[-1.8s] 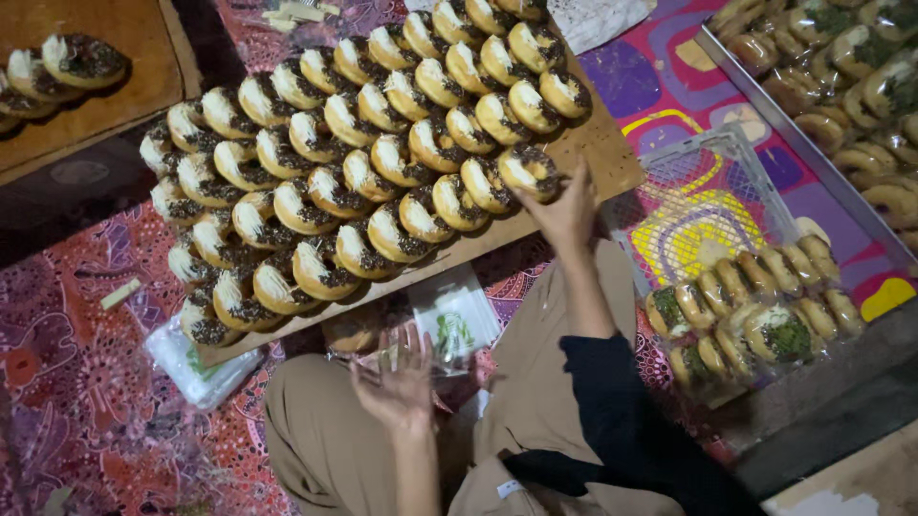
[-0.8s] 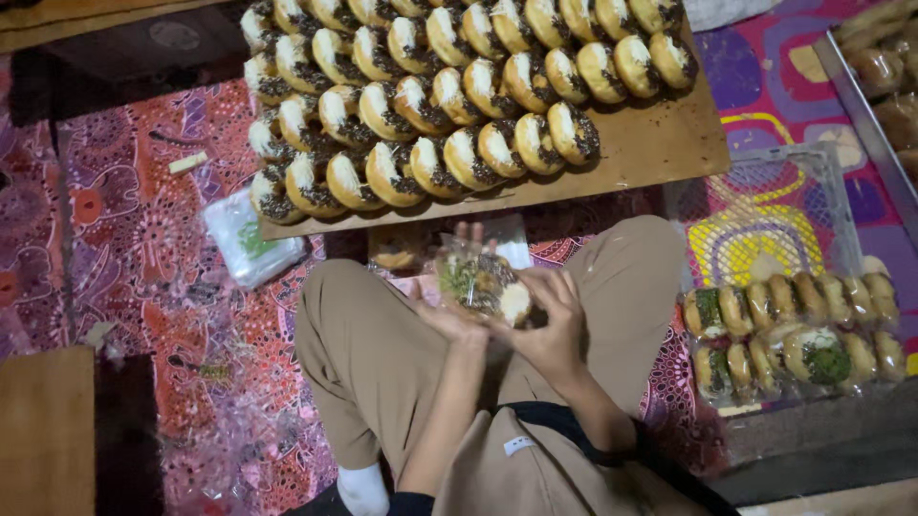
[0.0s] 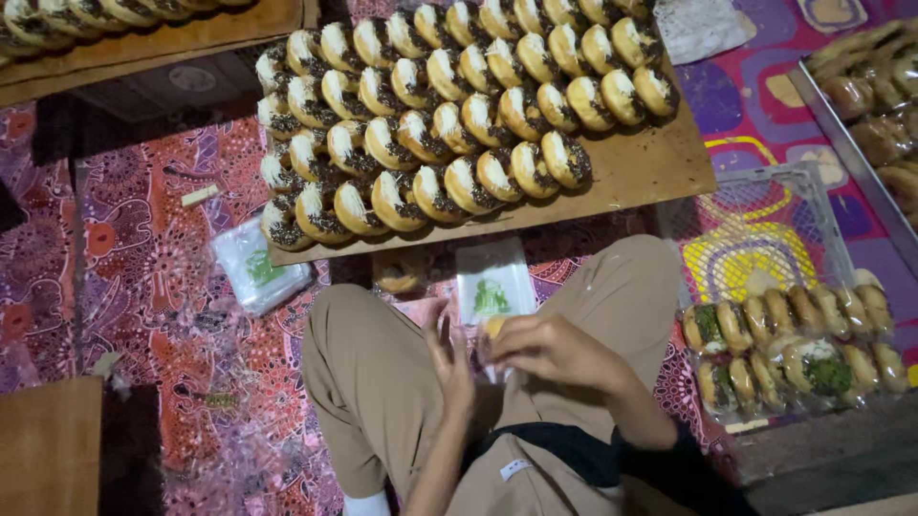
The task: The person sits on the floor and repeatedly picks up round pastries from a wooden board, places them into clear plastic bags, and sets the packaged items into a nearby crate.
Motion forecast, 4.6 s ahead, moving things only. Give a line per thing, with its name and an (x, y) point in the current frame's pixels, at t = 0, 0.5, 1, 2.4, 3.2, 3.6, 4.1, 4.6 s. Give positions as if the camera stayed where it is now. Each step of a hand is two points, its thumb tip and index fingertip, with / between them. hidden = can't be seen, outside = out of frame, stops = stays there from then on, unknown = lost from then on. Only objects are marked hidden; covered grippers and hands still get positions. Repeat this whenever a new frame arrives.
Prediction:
chocolate and cheese donut: (492, 333) (486, 328) (431, 377) (393, 266) stops
chocolate and cheese donut: (567, 159) (567, 159) (567, 159) (567, 159) (622, 150) (611, 163) (452, 290) (471, 285)
clear plastic bag with green logo: (488, 344) (485, 334) (432, 386) (394, 269) stops
clear plastic bag with green logo: (492, 287) (492, 287) (492, 287) (531, 276) (408, 310) (400, 297) (444, 291) (471, 291)
left hand: (465, 334)/(450, 309) (475, 367)/(465, 353) (381, 354)/(379, 349) (539, 313)/(534, 283) (383, 295)/(405, 278) (369, 293)/(395, 275) (407, 291)/(415, 248) (457, 298)/(453, 274)
right hand: (505, 347)/(495, 332) (491, 374)/(486, 362) (470, 360)/(459, 339) (522, 299)/(514, 270) (599, 191)/(657, 155) (585, 184)/(629, 160) (459, 327)/(477, 265) (504, 291)/(504, 278)

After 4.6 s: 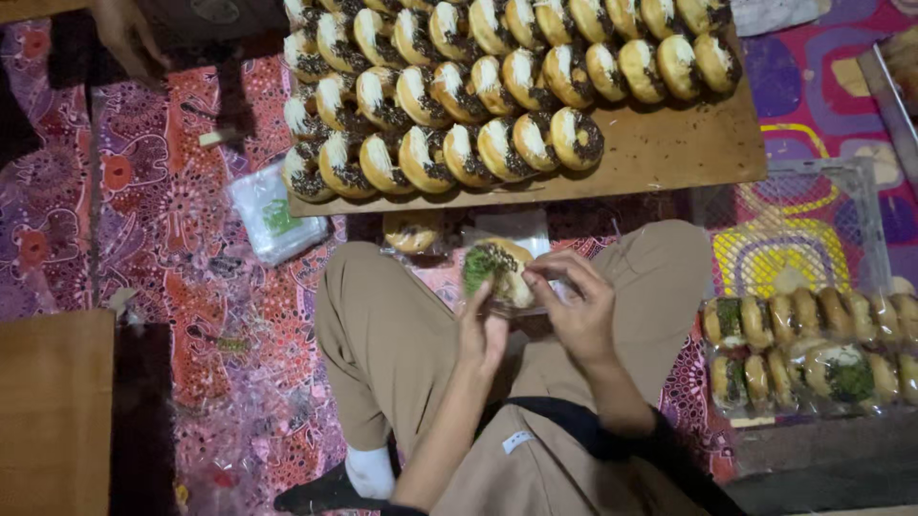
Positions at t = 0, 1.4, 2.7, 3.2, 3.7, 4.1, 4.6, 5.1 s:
chocolate and cheese donut: (498, 272) (474, 315) (414, 248) hidden hidden hidden hidden hidden
stack of four bagged donuts: hidden hidden hidden (435, 257) (399, 375) (424, 385) (687, 316) (809, 272)
clear plastic bag with green logo: (493, 275) (478, 321) (419, 257) hidden hidden hidden hidden hidden
left hand: (480, 283)/(478, 256) (464, 360)/(459, 335) (400, 269)/(384, 270) (439, 232)/(432, 230) (425, 450)/(342, 341) (447, 460)/(445, 398) (552, 361)/(560, 293) (471, 320)/(482, 308)
right hand: (534, 285)/(536, 271) (517, 334)/(507, 326) (436, 267)/(450, 252) (447, 240)/(442, 249) (432, 440)/(403, 341) (447, 442)/(411, 399) (677, 368)/(713, 312) (753, 277)/(809, 252)

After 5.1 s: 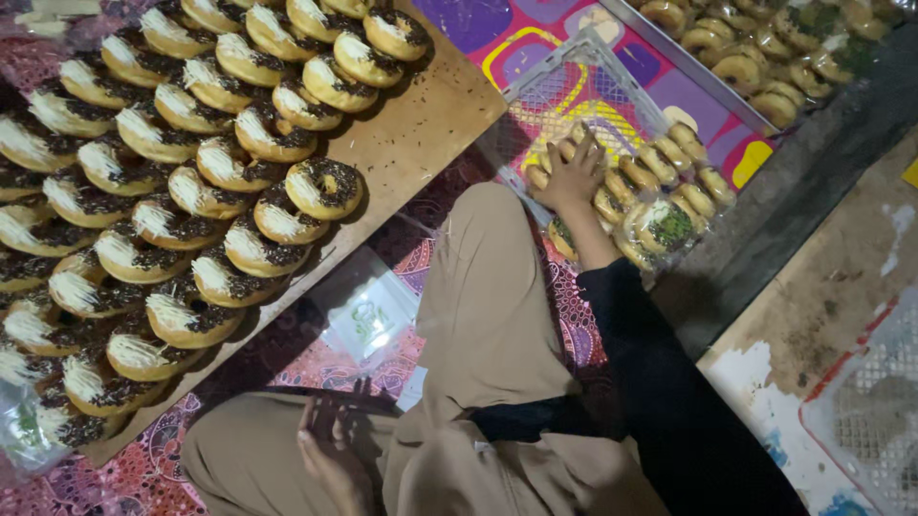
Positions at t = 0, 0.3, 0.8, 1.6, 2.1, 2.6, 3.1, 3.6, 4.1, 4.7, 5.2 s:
stack of four bagged donuts: (562, 161) (563, 166) (563, 170) (560, 165) (555, 175) (543, 164) (540, 192) (552, 189) (542, 197) (544, 198) (535, 220)
left hand: (301, 432)/(313, 402) (320, 413)/(326, 393) (317, 406)/(324, 386) (312, 406)/(323, 384) (312, 408)/(324, 387) (312, 409)/(324, 392) (303, 425)/(317, 407) (307, 428)/(322, 410) (301, 431)/(318, 413) (300, 434)/(317, 416) (350, 360)/(337, 352)
right hand: (528, 190)/(553, 142) (520, 182)/(557, 143) (561, 165)/(569, 133) (525, 214)/(516, 175) (563, 137)/(567, 119) (520, 167)/(536, 140) (513, 198)/(528, 161) (494, 214)/(502, 173) (507, 168)/(526, 137) (529, 167)/(556, 135) (413, 310)/(396, 309)

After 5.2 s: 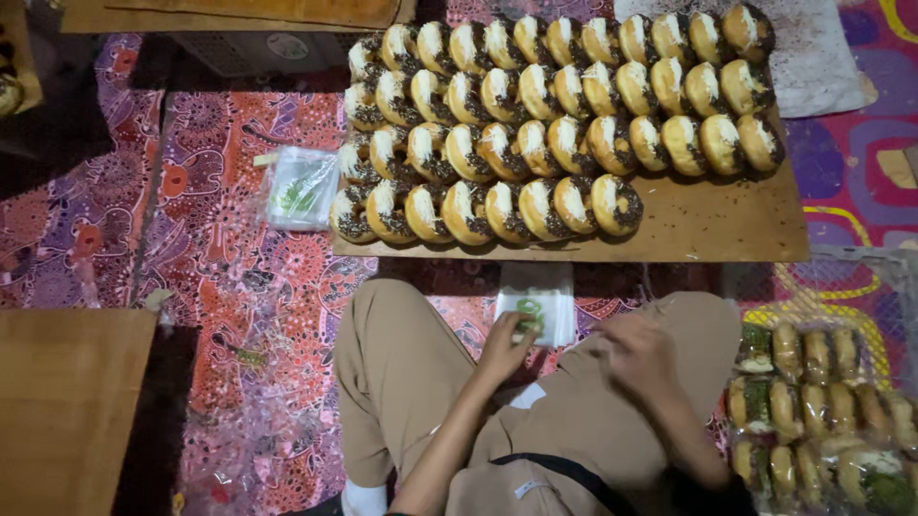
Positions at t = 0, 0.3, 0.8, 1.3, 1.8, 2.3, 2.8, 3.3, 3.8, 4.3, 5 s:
chocolate and cheese donut: (617, 205) (617, 205) (617, 205) (617, 205) (617, 205) (658, 218) (536, 342) (504, 311) (489, 321) (533, 454) (485, 394)
clear plastic bag with green logo: (534, 308) (533, 314) (531, 303) (577, 345) (471, 317) (453, 326) (466, 304) (501, 308) (492, 326) (536, 447) (493, 402)
left hand: (532, 331)/(524, 318) (528, 339)/(526, 305) (527, 325)/(521, 301) (581, 339)/(583, 344) (452, 291)/(459, 289) (414, 307)/(431, 297) (431, 298)/(446, 286) (468, 304)/(462, 261) (477, 322)/(475, 276) (524, 386)/(515, 376) (475, 431)/(472, 410)
right hand: (615, 336)/(604, 325) (540, 278)/(544, 262) (540, 274)/(535, 261) (571, 366)/(566, 348) (578, 275)/(605, 258) (638, 245)/(703, 222) (536, 370)/(565, 320) (505, 354)/(537, 293) (535, 356)/(539, 325) (567, 391)/(564, 361) (548, 377)/(558, 351)

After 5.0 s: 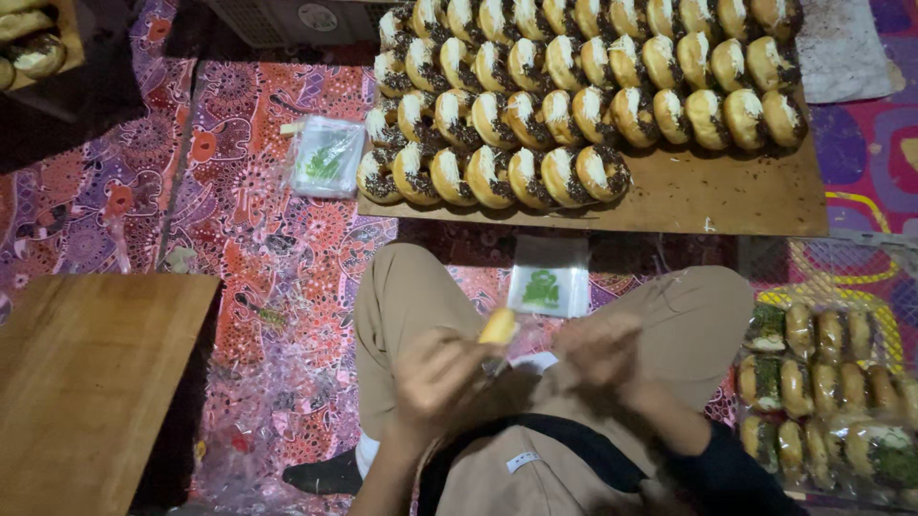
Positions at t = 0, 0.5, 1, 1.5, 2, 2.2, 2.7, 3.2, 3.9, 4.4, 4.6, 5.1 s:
chocolate and cheese donut: (498, 330) (484, 381) (440, 318) (478, 247) stops
chocolate and cheese donut: (602, 173) (602, 173) (602, 173) (602, 173) (602, 173) (602, 173) (602, 173) (602, 173) (602, 173) (640, 193) (650, 199) (522, 308)
clear plastic bag with green logo: (505, 337) (484, 381) (445, 317) (480, 245) (481, 253) stops
clear plastic bag with green logo: (548, 282) (548, 282) (548, 282) (548, 282) (554, 312) (564, 328) (583, 272) (570, 323) (507, 295) (455, 315) (449, 306) (481, 289)
left hand: (487, 368)/(485, 346) (443, 330)/(439, 332) (409, 334)/(406, 343) (472, 267)/(463, 255) (554, 284)/(565, 293) (553, 285)/(567, 297) (597, 327)/(602, 312) (566, 295)/(567, 274) (472, 266)/(493, 255) (421, 294)/(444, 283) (413, 292)/(436, 278) (438, 286)/(460, 256)
right hand: (556, 333)/(567, 309) (515, 367)/(518, 351) (476, 330)/(476, 332) (612, 255)/(618, 247) (568, 338)/(571, 321) (562, 338)/(566, 306) (570, 346)/(573, 328) (587, 339)/(582, 321) (548, 325)/(536, 298) (629, 221)/(685, 183) (631, 231)/(689, 200) (517, 345)/(551, 296)

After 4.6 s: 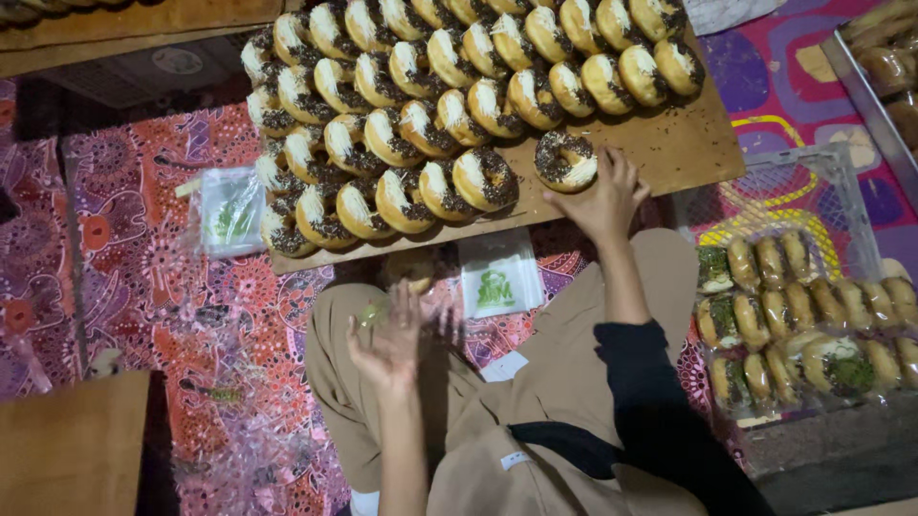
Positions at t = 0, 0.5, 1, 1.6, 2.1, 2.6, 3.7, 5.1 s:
chocolate and cheese donut: (565, 161) (458, 317) (434, 310) (422, 289) (503, 370) (461, 323) (418, 370) (389, 306)
clear plastic bag with green logo: (394, 320) (419, 298) (421, 295) (420, 287) (510, 368) (469, 324) (426, 369) (392, 308)
left hand: (350, 320)/(374, 294) (370, 311)/(389, 269) (362, 296)/(370, 253) (426, 301)/(431, 245) (476, 348)/(463, 339) (464, 349)/(445, 347) (366, 336)/(365, 338) (347, 315)/(347, 316)
right hand: (557, 195)/(604, 150) (464, 352)/(485, 294) (446, 347)/(468, 285) (466, 297)/(466, 272) (524, 309)/(499, 278) (486, 365)/(471, 348) (451, 317)/(436, 293) (428, 291)/(428, 297)

